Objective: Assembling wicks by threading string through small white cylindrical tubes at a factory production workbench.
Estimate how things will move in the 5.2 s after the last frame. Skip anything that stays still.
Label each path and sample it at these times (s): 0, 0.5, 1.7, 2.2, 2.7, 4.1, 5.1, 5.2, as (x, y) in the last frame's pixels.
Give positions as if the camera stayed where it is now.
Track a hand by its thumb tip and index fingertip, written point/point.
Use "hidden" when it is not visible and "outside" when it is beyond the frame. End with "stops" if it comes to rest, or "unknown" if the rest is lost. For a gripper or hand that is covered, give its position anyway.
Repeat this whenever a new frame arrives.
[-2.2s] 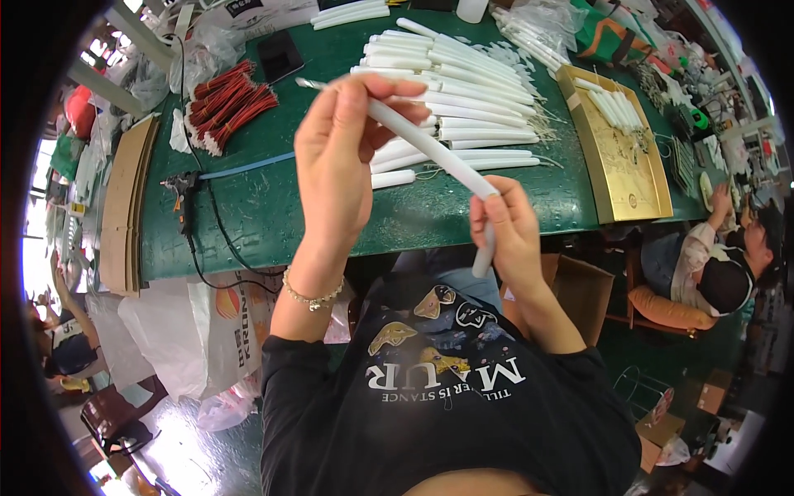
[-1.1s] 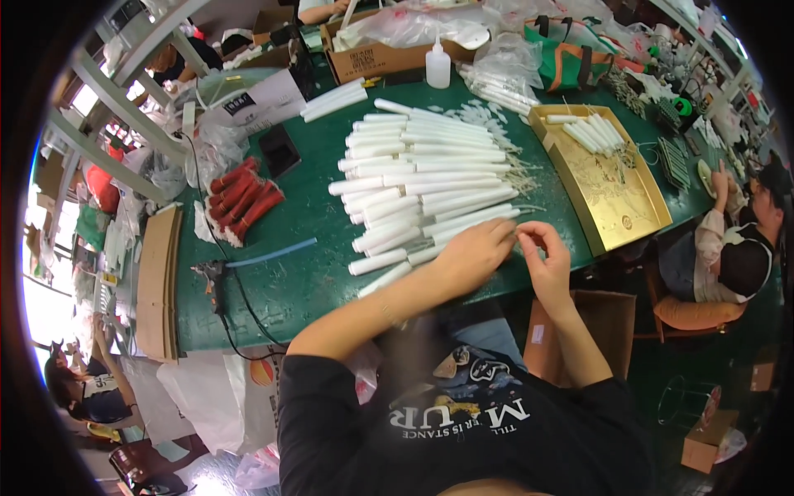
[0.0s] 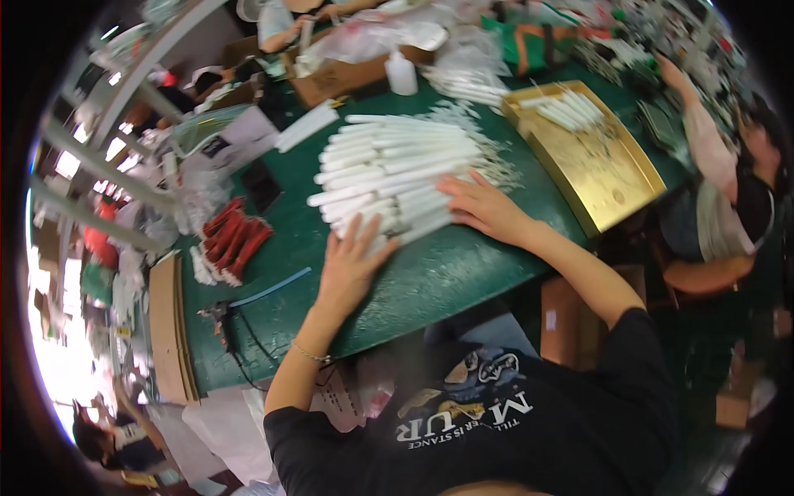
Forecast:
short white tube with wires: hidden (552, 119) (505, 263) (468, 307) (496, 280) (461, 131) (433, 304) (451, 288)
long white tapered tube: (309, 131) (309, 131) (309, 131) (309, 131) (309, 131) (317, 135) (319, 239) (329, 243)
left hand: (372, 260)/(395, 239) (380, 267)/(394, 242) (422, 255)/(444, 257) (445, 264)/(452, 262) (336, 241)/(351, 229) (321, 132)/(318, 125) (317, 253)/(310, 233) (328, 264)/(319, 242)
right hand: (461, 218)/(457, 207) (566, 127)/(570, 122) (514, 281)/(500, 247) (457, 281)/(444, 259) (480, 248)/(468, 237) (529, 102)/(515, 92) (492, 174)/(467, 169) (466, 189)/(445, 186)

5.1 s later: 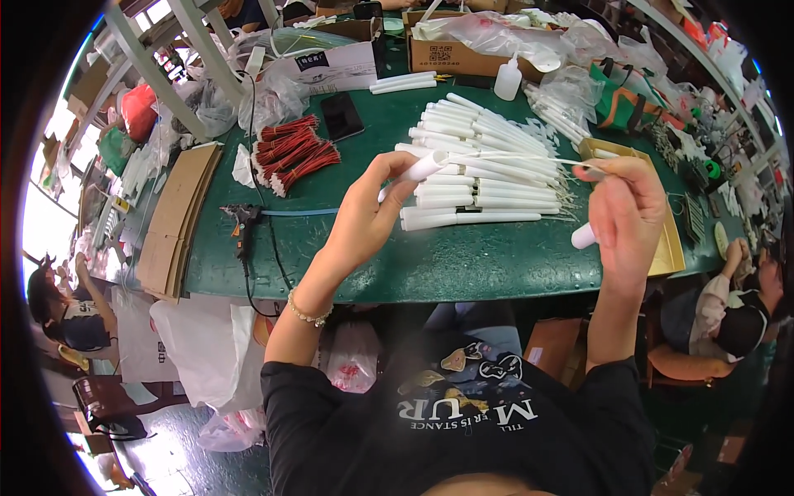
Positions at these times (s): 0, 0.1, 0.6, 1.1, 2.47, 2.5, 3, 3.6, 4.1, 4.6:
short white tube with wires: (586, 234) (583, 236) (566, 232) hidden (432, 232) (433, 234) (430, 234) (413, 220) stops
long white tapered tube: (416, 174) (425, 181) (452, 232) (471, 234) (488, 231) (489, 231) (519, 229) stops
short white tube with wires: hidden hidden hidden hidden hidden hidden (619, 174) (666, 152) (691, 171) (678, 186)
left hand: (412, 183)/(412, 163) (419, 197)/(418, 175) (462, 236)/(462, 220) (477, 243)/(481, 221) (558, 246)/(563, 242) (555, 246)/(562, 240) (489, 249)/(509, 239) (466, 236)/(488, 231) unknown
right hand: (611, 176)/(601, 163) (584, 180)/(574, 170) (533, 217)/(522, 209) (523, 240)/(513, 214) (576, 274)/(563, 270) (588, 265)/(576, 261) (630, 178)/(635, 177) (662, 166)/(665, 169) (686, 170)/(683, 175) (673, 187)/(672, 189)

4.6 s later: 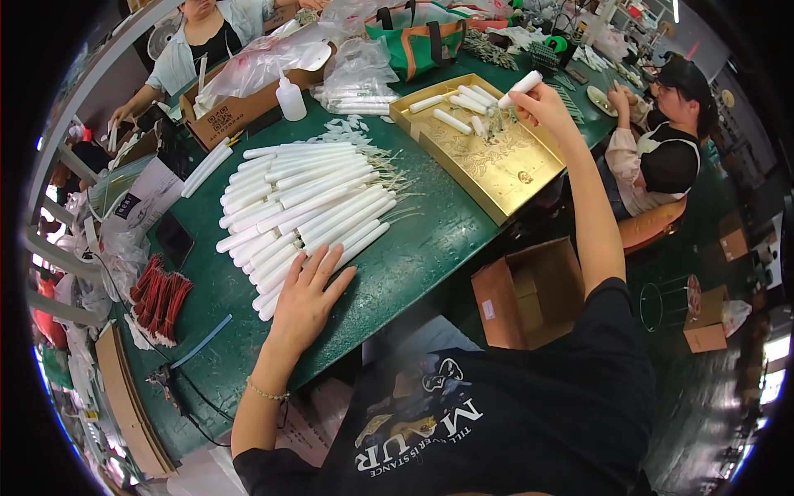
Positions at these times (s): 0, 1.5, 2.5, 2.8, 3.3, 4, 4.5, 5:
short white tube with wires: (520, 89) (527, 122) (528, 118) (533, 122) (524, 124) (527, 126) (533, 131) (584, 132)
left hand: (333, 289)/(349, 268) (480, 117)/(482, 127) (474, 90)/(479, 96) (466, 90)/(479, 95) (464, 92)/(471, 94) (461, 100)/(468, 108) (468, 123)/(467, 127) (455, 121)/(448, 119)
right hand: (514, 94)/(515, 96) (518, 124)/(517, 124) (497, 121)/(499, 124) (500, 121)/(501, 121) (493, 121)/(494, 125) (497, 126)/(497, 132) (504, 131)/(504, 136) (552, 132)/(553, 138)

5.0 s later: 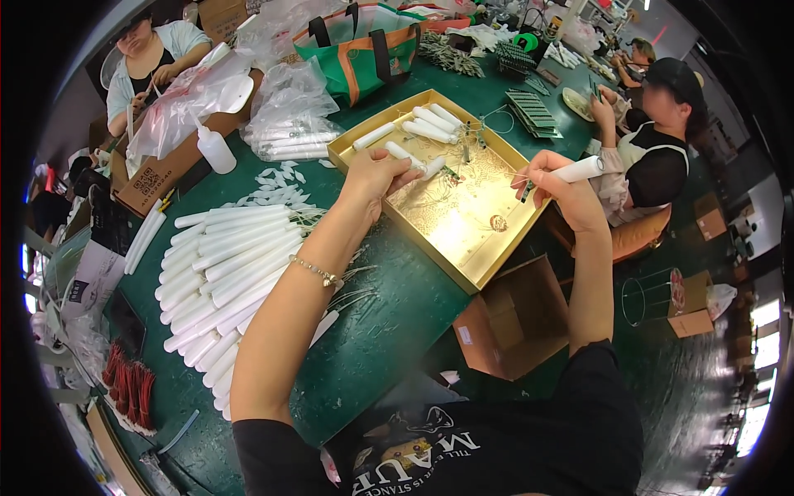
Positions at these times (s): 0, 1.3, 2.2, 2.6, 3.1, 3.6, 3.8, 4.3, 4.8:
short white tube with wires: (576, 171) (475, 434) hidden hidden (384, 466) (378, 423) (381, 425) (372, 402) (395, 325)
short white tube with wires: (432, 170) (440, 185) stops
left hand: (409, 160)/(400, 155) (372, 406)/(369, 401) (315, 456)/(301, 449) (314, 439)/(315, 433) (204, 436)/(219, 420) (205, 427)/(224, 418) (211, 432)/(223, 426) (179, 376)/(177, 348) (164, 231)/(159, 227)
right hand: (534, 172)/(534, 179) (417, 412)/(411, 405) (367, 457)/(354, 439) (340, 442)/(326, 428) (359, 406)/(352, 404) (349, 379)/(345, 380) (349, 396)/(343, 395) (369, 333)/(366, 332) (415, 233)/(394, 218)

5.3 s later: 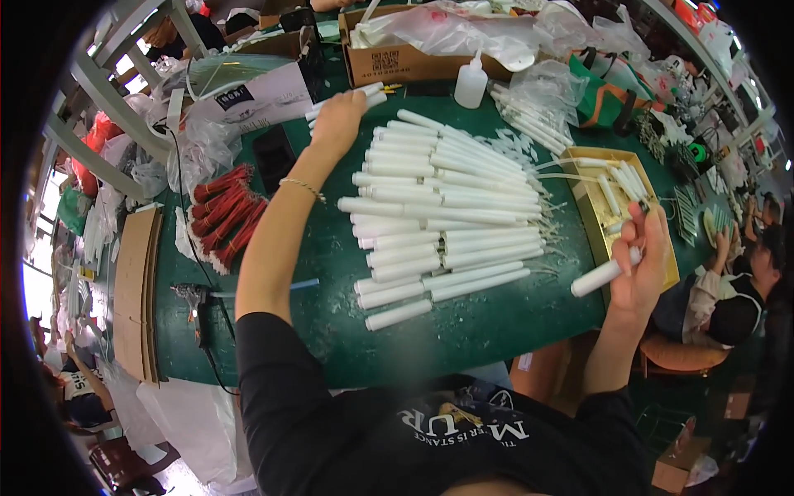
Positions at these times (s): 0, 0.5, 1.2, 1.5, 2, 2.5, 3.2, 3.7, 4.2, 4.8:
short white tube with wires: (605, 273) (574, 339) (548, 341) (542, 325) hidden hidden (533, 317) (505, 321) (477, 325) (388, 313)
long white tapered tube: (354, 109) (376, 267) (386, 306) (418, 326) (425, 341) (439, 341) (430, 356) (407, 361) (393, 290) (490, 296)
left hand: (358, 107)/(357, 102) (376, 277)/(371, 253) (384, 309)/(387, 286) (416, 323)/(421, 304) (441, 331)/(446, 313) (445, 333)/(449, 316) (458, 345)/(453, 327) (479, 345)/(478, 327) (269, 242)/(319, 227) (574, 193)/(578, 187)
right hand: (655, 219)/(647, 201) (649, 234)/(637, 218) (559, 273)/(549, 272) (519, 294)/(514, 288) (506, 311)/(501, 302) (502, 319)/(496, 310) (496, 327)/(488, 320) (499, 330)/(492, 305) (485, 280)/(467, 262) (537, 270)/(527, 251)

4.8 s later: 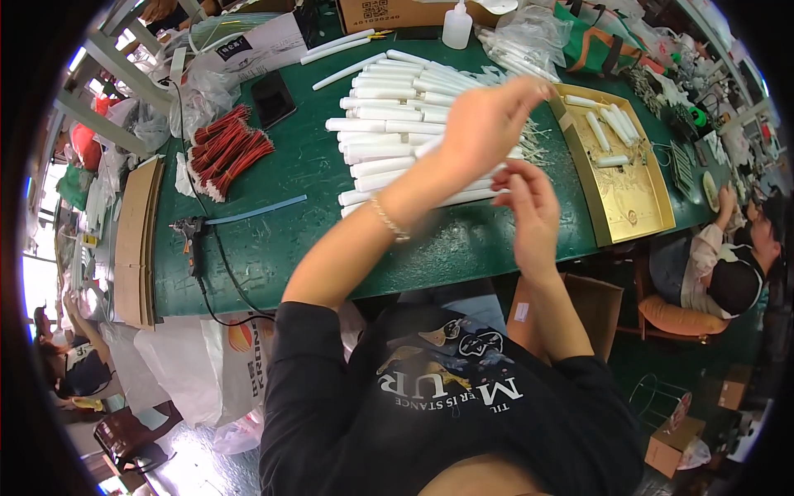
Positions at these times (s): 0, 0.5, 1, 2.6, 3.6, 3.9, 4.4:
short white tube with wires: (360, 207) (364, 208) (376, 221) stops
long white tapered tube: (437, 145) (472, 178) (467, 196) stops
short white tube with wires: (612, 161) (609, 162) (660, 135) (525, 235) (490, 253) (482, 244) (491, 274)
left hand: (540, 96)/(545, 93) (523, 158)/(539, 148) (553, 164)/(561, 141) (489, 206)/(491, 199) (470, 192)/(476, 207) (472, 193)/(476, 206) (505, 231)/(510, 228)
right hand: (513, 178)/(503, 162) (622, 167)/(621, 156) (663, 152)/(670, 142) (504, 218)/(506, 211) (485, 244)/(484, 188) (515, 224)/(490, 199) (535, 210)/(511, 210)

